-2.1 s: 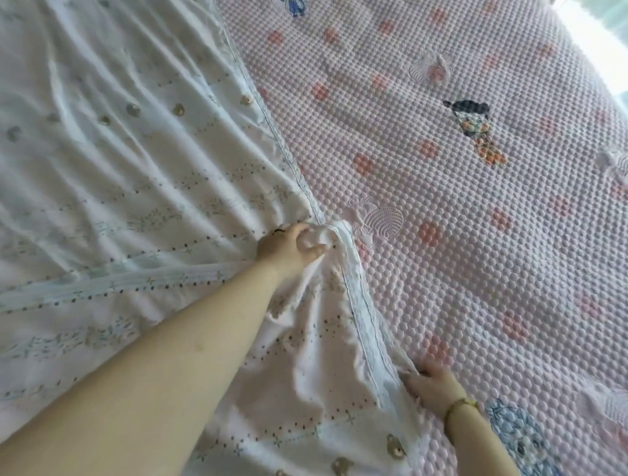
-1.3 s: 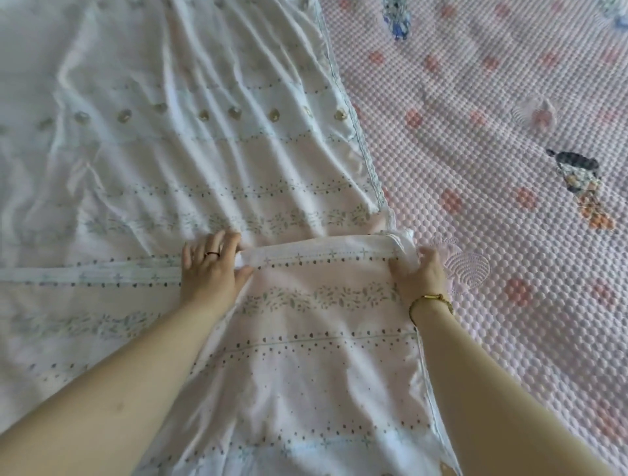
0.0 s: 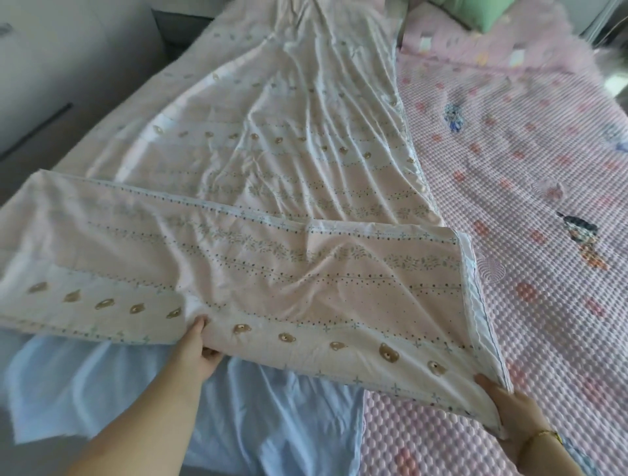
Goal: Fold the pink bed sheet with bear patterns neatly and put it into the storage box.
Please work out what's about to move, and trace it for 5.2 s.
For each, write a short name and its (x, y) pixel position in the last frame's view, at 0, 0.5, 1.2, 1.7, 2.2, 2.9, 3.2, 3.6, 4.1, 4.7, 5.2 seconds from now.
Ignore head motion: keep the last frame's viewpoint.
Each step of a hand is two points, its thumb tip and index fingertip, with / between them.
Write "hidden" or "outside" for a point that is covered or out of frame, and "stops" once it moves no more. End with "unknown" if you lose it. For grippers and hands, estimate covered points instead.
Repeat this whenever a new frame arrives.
pink bed sheet with bear patterns: (255, 206) (260, 215) (248, 244) (249, 214) (277, 178) (270, 169) (270, 169) (254, 176) (238, 158) (232, 169) (229, 143)
left hand: (207, 311)/(219, 313) (155, 358)/(167, 351) (49, 440)/(91, 411) (82, 310)/(117, 319) (151, 161)/(152, 181) (206, 265)/(186, 240) (75, 292)/(40, 259) (27, 271)/(32, 267) outside/(1, 186) (25, 209)/(5, 211) (9, 192)/(39, 200)
right hand: (468, 370)/(471, 385) (516, 435)/(512, 450) outside outside/(562, 368) (552, 212)/(505, 194) (354, 221)/(352, 211) (210, 194)/(245, 211) (95, 242)/(66, 220) outside outside outside

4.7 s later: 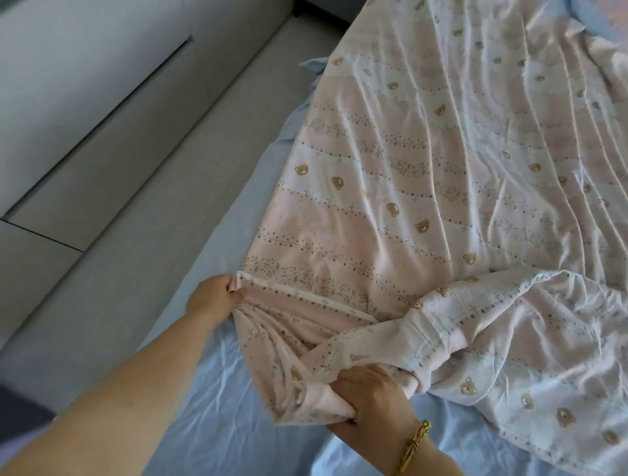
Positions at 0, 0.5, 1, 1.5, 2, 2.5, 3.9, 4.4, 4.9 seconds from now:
pink bed sheet with bear patterns: (442, 231) (447, 196) (415, 182) (418, 200) (398, 212) (429, 224) hidden hidden hidden
left hand: (244, 286)/(232, 298) (252, 285)/(272, 287) (217, 241)/(203, 251) (267, 247)/(254, 232) (272, 239)/(249, 226) (247, 259)/(227, 257) unknown
right hand: (322, 416)/(326, 402) (335, 302)/(357, 313) (332, 142)/(338, 104) (407, 223)/(422, 204) (411, 205)/(413, 190) (474, 374)/(466, 386) unknown

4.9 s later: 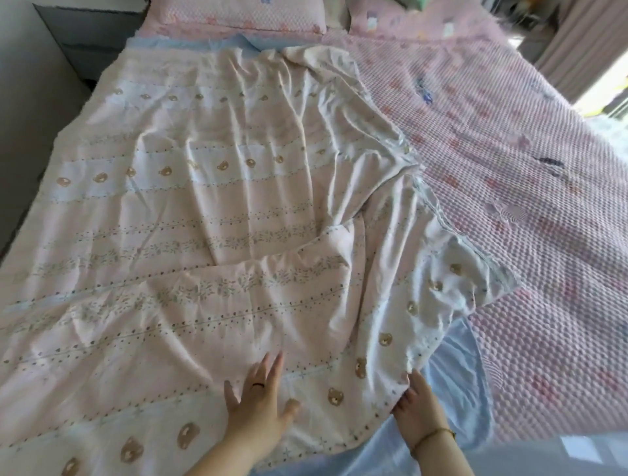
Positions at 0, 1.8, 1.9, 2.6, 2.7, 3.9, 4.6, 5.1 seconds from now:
pink bed sheet with bear patterns: hidden (336, 292) (326, 293) hidden hidden (312, 153) (221, 163) (167, 172)

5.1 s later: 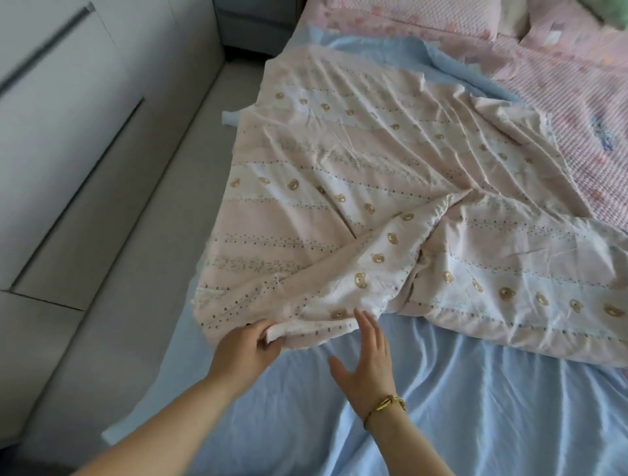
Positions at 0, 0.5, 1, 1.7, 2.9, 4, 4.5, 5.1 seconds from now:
pink bed sheet with bear patterns: (392, 211) (384, 200) (355, 176) (339, 187) (377, 228) (399, 227) (502, 83) (473, 376)
left hand: (285, 330)/(281, 324) (238, 328)/(218, 258) (202, 259)/(206, 266) (181, 253)/(185, 254) (209, 324)/(209, 328) (317, 303)/(331, 304) outside outside
right hand: (332, 344)/(351, 303) (292, 278)/(276, 259) (235, 146)/(233, 142) (325, 281)/(315, 289) (377, 382)/(373, 387) (524, 328)/(504, 328) outside outside

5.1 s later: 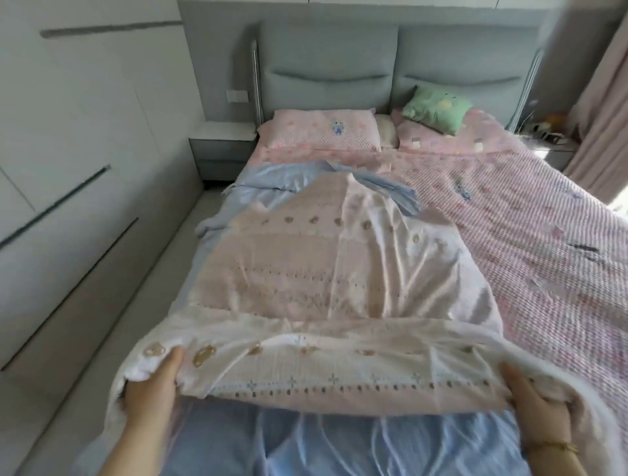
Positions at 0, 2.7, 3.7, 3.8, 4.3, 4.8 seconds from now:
pink bed sheet with bear patterns: (339, 314) (382, 278) (392, 288) (392, 289) (392, 298) (388, 322)
left hand: (181, 347)/(170, 358) (344, 207)/(338, 209) (409, 280)/(391, 267) (405, 284)/(390, 272) (401, 293)/(390, 279) (436, 347)/(418, 343)
right hand: (493, 357)/(507, 360) (426, 213)/(425, 210) (455, 271)/(453, 275) (451, 260)/(449, 270) (470, 265)/(478, 264) (543, 384)/(544, 384)

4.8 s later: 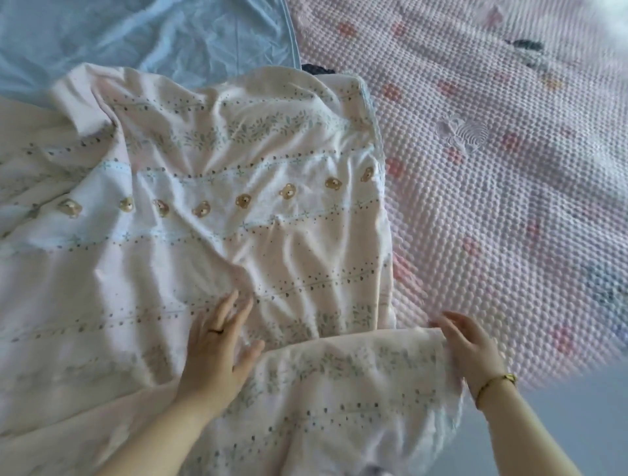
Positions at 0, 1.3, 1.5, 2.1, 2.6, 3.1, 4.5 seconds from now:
pink bed sheet with bear patterns: (206, 270) (199, 318) (206, 317) (239, 344) (256, 335) (280, 318) outside
left hand: (267, 326)/(255, 300) (339, 386)/(333, 372) (325, 392)/(323, 383) (320, 416)/(361, 437) (375, 373)/(391, 366) (428, 435)/(394, 337) outside
right hand: (436, 320)/(437, 315) (361, 348)/(373, 333) (365, 358)/(366, 357) (454, 371)/(465, 387) (483, 383)/(487, 380) (433, 473)/(405, 473) outside

